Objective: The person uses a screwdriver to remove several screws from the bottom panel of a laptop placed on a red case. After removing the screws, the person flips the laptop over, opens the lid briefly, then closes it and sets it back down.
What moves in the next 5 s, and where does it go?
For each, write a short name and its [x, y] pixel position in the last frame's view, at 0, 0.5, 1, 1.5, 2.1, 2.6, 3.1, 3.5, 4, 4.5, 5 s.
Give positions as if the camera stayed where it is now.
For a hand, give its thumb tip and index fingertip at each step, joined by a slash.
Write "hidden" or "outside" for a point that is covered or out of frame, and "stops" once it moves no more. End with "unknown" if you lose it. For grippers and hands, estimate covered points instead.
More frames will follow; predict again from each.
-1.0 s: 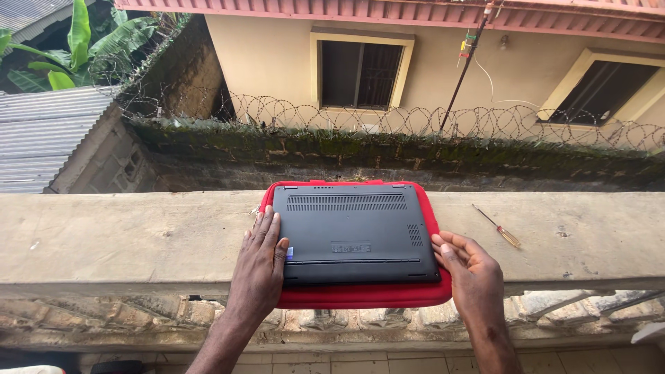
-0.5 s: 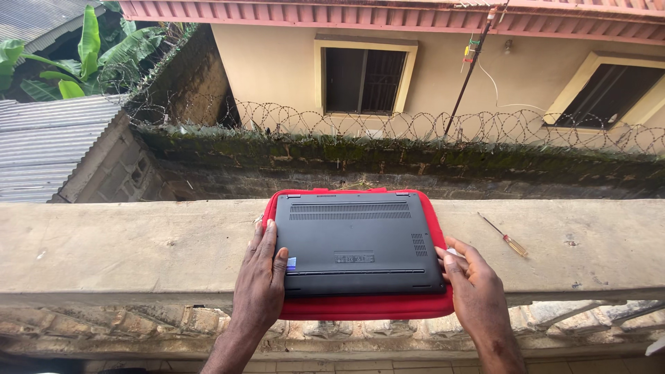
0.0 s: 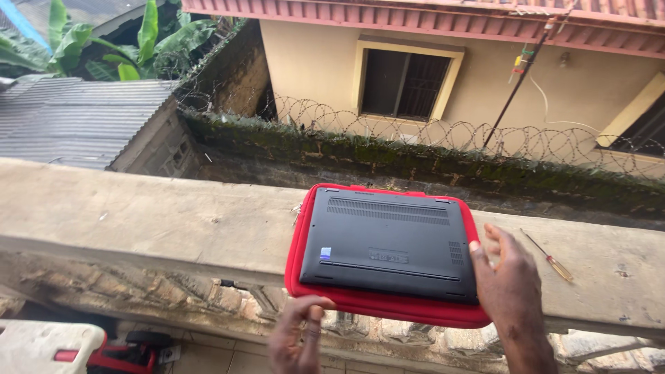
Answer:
left hand: [316, 310]/[325, 307] [379, 301]/[394, 306] [353, 259]/[346, 254] [385, 187]/[384, 188] [396, 183]/[394, 174] [408, 128]/[400, 130] [366, 247]/[346, 203] [377, 247]/[359, 202] [377, 252]/[360, 204] [372, 248]/[355, 201] [373, 249]/[358, 201]
right hand: [473, 245]/[490, 225] [406, 202]/[407, 195] [442, 217]/[433, 222] [406, 293]/[397, 299] [409, 275]/[402, 285] [442, 155]/[455, 150] [405, 257]/[426, 222] [395, 253]/[424, 218] [394, 255]/[426, 221] stops

